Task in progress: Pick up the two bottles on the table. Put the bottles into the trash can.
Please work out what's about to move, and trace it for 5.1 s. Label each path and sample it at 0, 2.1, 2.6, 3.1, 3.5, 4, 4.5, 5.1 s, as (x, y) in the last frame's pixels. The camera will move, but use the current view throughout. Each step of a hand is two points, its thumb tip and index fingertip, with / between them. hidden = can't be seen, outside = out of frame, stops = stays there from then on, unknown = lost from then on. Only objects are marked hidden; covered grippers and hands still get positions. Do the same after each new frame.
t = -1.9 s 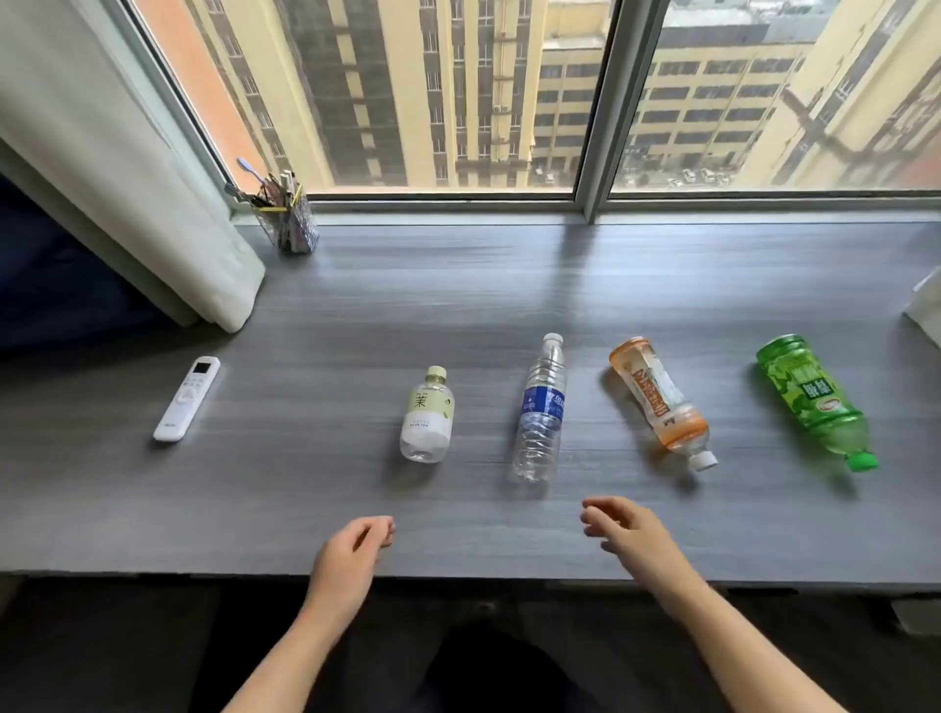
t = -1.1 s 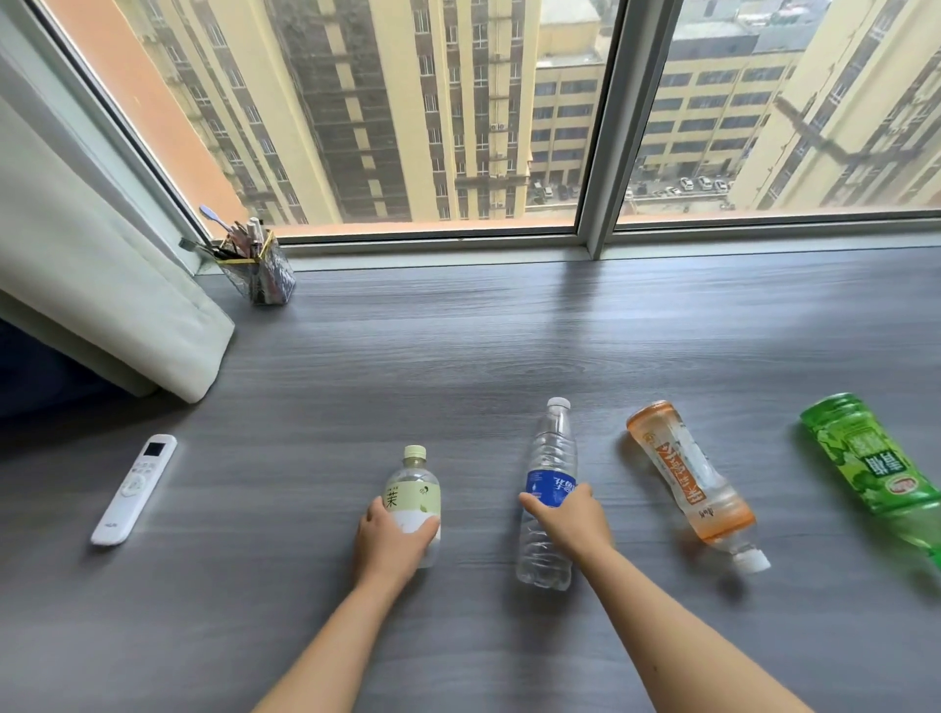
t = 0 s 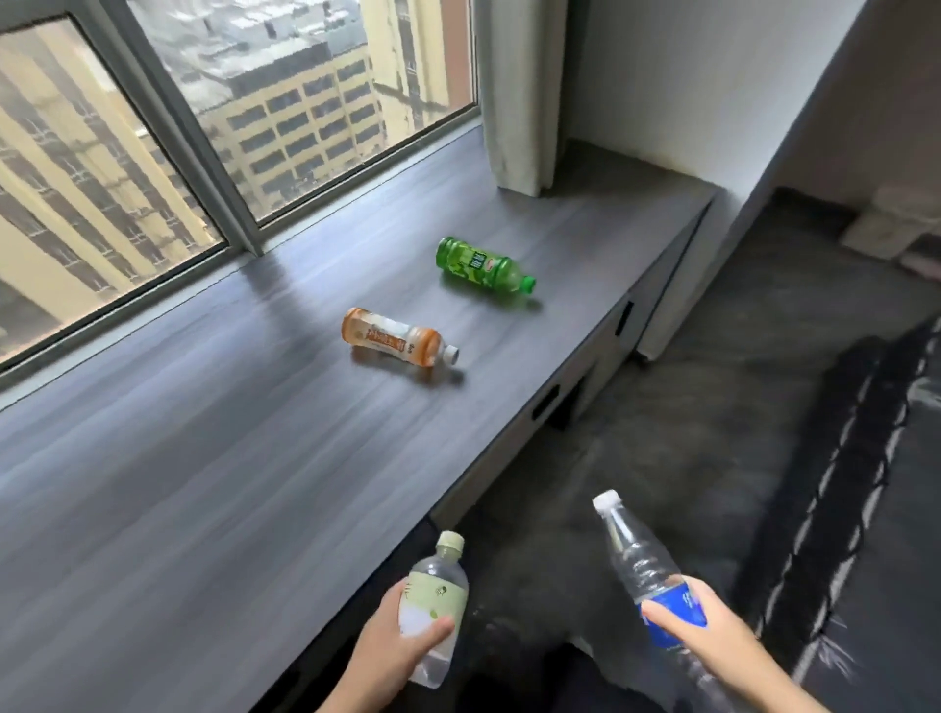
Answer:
small bottle with pale green label: (434, 609) hidden hidden (874, 164) (909, 114) outside outside outside
clear water bottle with blue label: (666, 603) hidden hidden outside outside outside outside outside

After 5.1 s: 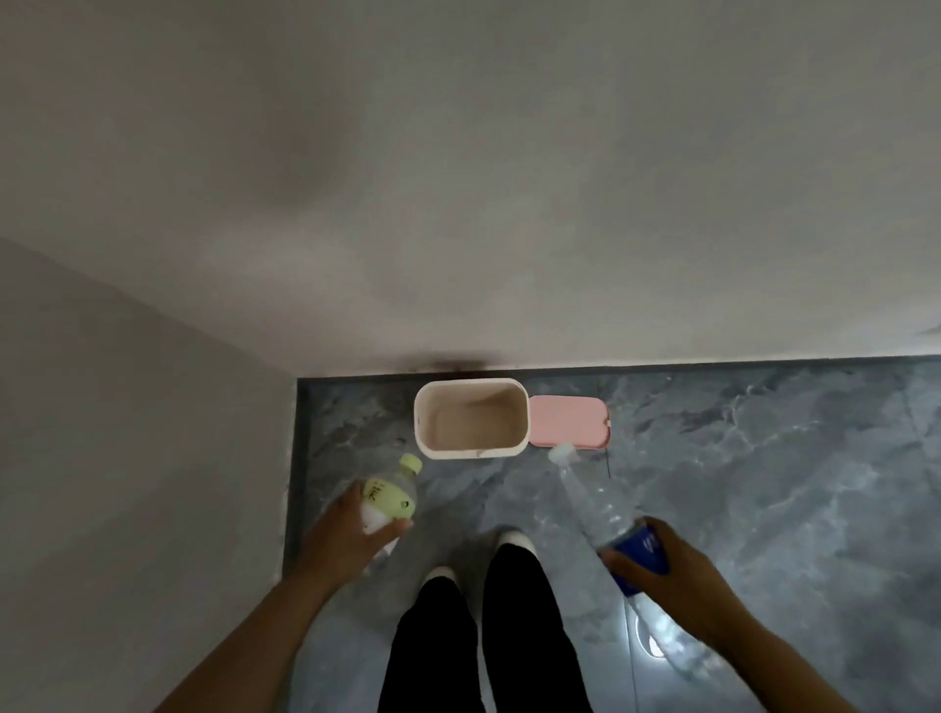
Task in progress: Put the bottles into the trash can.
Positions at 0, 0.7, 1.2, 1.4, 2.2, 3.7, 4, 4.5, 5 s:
small bottle with pale green label: (387, 504) hidden hidden hidden hidden (449, 426) (449, 426) (449, 426) hidden
clear water bottle with blue label: (632, 556) (522, 443) (515, 446) (501, 435) (469, 425) (474, 434) (474, 434) (474, 434) hidden
right hand: (607, 555)/(624, 530) (508, 444)/(518, 424) (500, 452)/(509, 426) (486, 444)/(497, 412) (468, 438)/(470, 408) (579, 565)/(570, 582) (607, 584)/(606, 614) (512, 666)/(524, 706) outside

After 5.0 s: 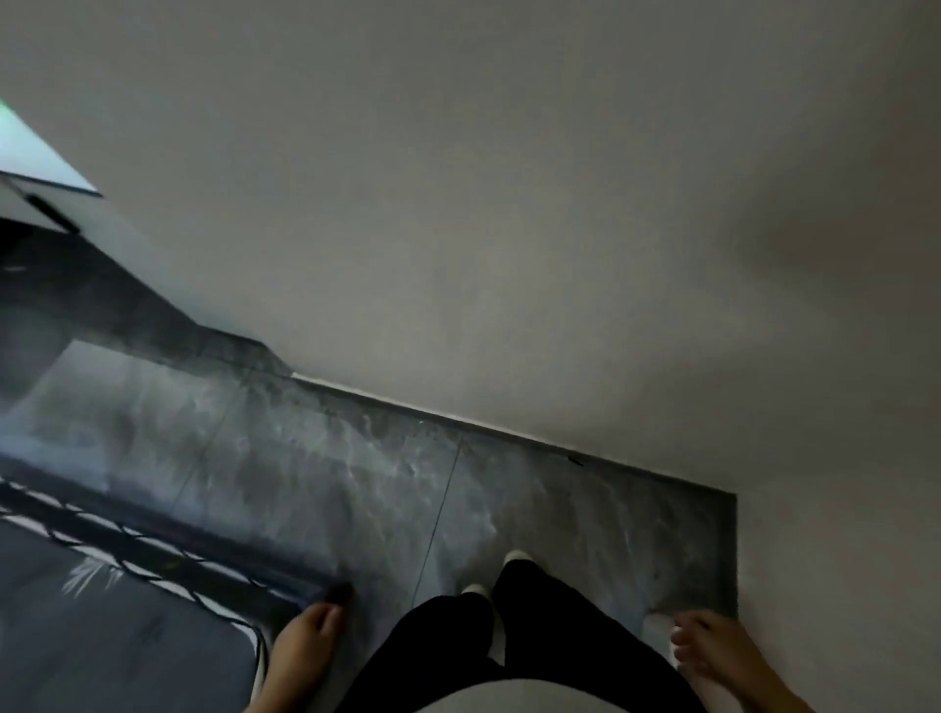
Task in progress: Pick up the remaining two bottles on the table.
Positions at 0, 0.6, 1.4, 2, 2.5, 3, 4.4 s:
left hand: (340, 613)/(343, 621) (285, 677)/(303, 681) (152, 564)/(171, 556) outside/(5, 514) outside outside outside
right hand: (683, 625)/(673, 633) (541, 445)/(541, 459) (339, 321)/(336, 333) (222, 307)/(208, 308) (96, 263)/(94, 272) (55, 263)/(55, 272) outside

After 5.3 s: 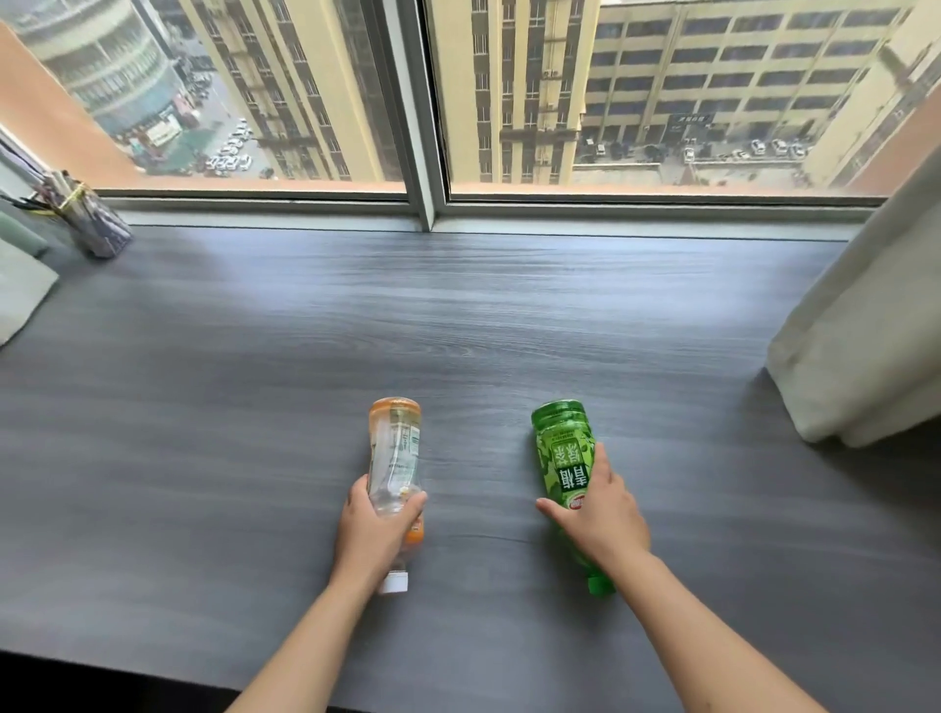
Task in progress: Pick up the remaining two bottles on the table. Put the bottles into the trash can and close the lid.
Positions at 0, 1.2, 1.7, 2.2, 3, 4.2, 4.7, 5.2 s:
bottle with orange label: (394, 485) outside outside outside outside outside outside outside
bright green bottle: (573, 485) outside outside outside hidden hidden hidden hidden
left hand: (421, 496)/(384, 478) outside outside outside outside outside outside outside
right hand: (535, 497)/(602, 441) outside outside outside unknown

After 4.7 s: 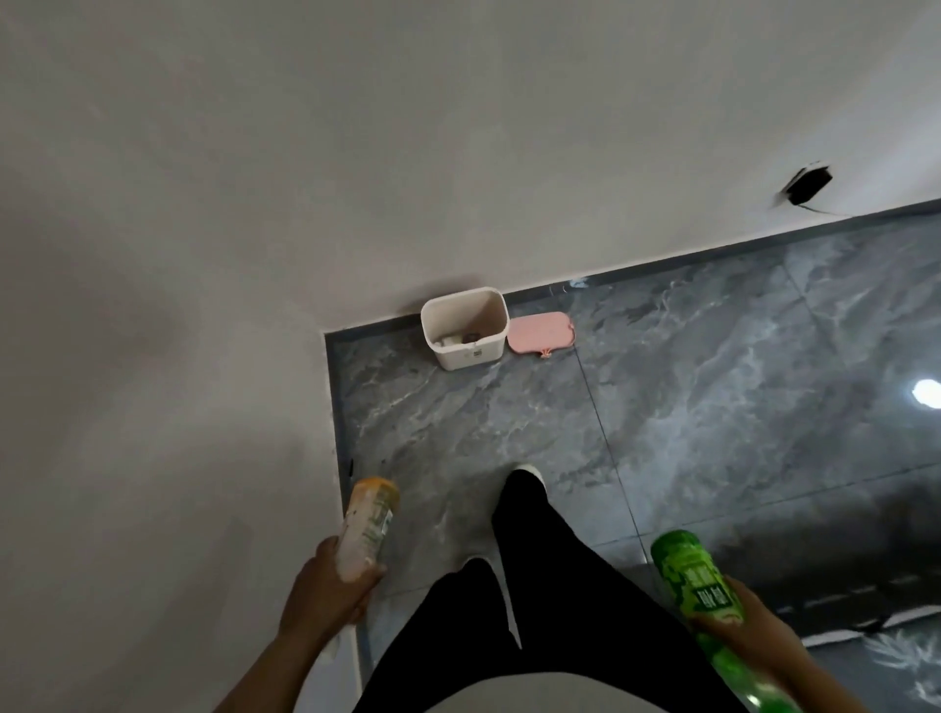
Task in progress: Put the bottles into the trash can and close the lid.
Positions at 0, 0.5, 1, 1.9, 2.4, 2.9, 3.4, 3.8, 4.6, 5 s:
bottle with orange label: (360, 544) (385, 476) (404, 355) (466, 322) stops
bright green bottle: (716, 615) (655, 409) (586, 348) (498, 337) (462, 333) (471, 336) stops
pink trash can lid: (541, 332) (541, 332) (541, 332) (541, 332) (541, 332) (541, 332) (541, 332) (541, 332) (542, 318) (547, 293)
left hand: (380, 565)/(349, 545) (410, 472)/(380, 473) (421, 340)/(403, 344) (450, 331)/(442, 318) (432, 333)/(424, 325) (433, 332)/(427, 323) (429, 328)/(417, 321) (423, 327)/(422, 325) stops
right hand: (694, 640)/(719, 593) (631, 401)/(653, 369) (560, 333)/(580, 312) (485, 331)/(490, 308) (462, 333)/(460, 312) (468, 328)/(465, 315) (522, 341)/(525, 339) (519, 350)/(523, 351) (537, 318)/(544, 318) (543, 283)/(549, 290)

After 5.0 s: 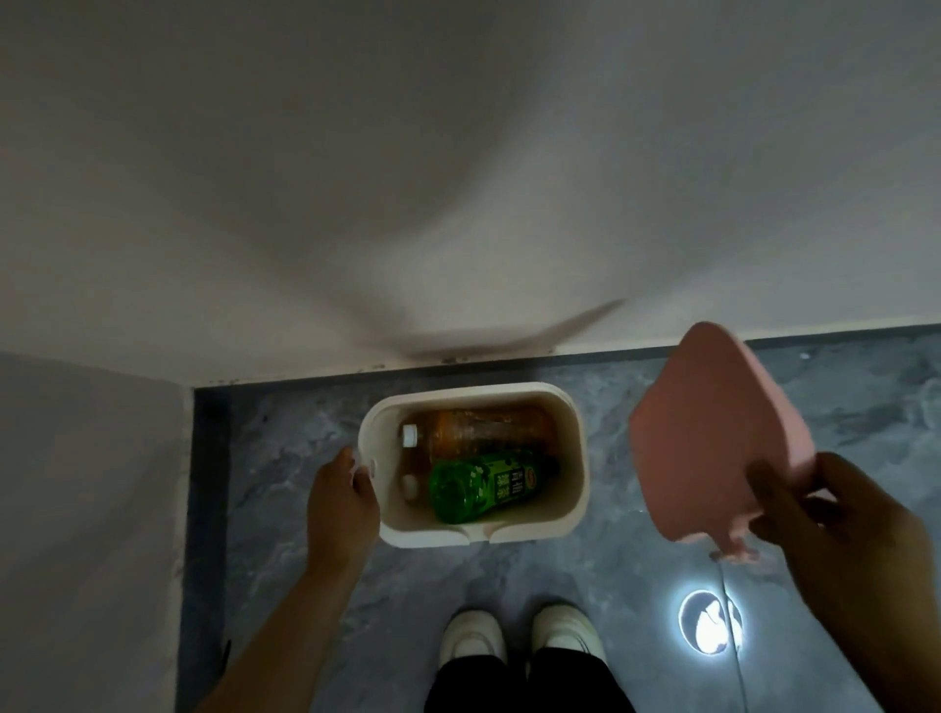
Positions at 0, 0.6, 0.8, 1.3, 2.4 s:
pink trash can lid: (716, 437) (521, 449) (484, 459) (476, 463) (473, 458)
left hand: (363, 463)/(367, 466) (386, 484)/(408, 478) (378, 498)/(381, 471) (375, 498)/(373, 468) (373, 492)/(357, 453)
right hand: (747, 463)/(773, 503) (591, 500)/(589, 499) (557, 499)/(558, 482) (548, 509)/(578, 458) (555, 500)/(580, 450)

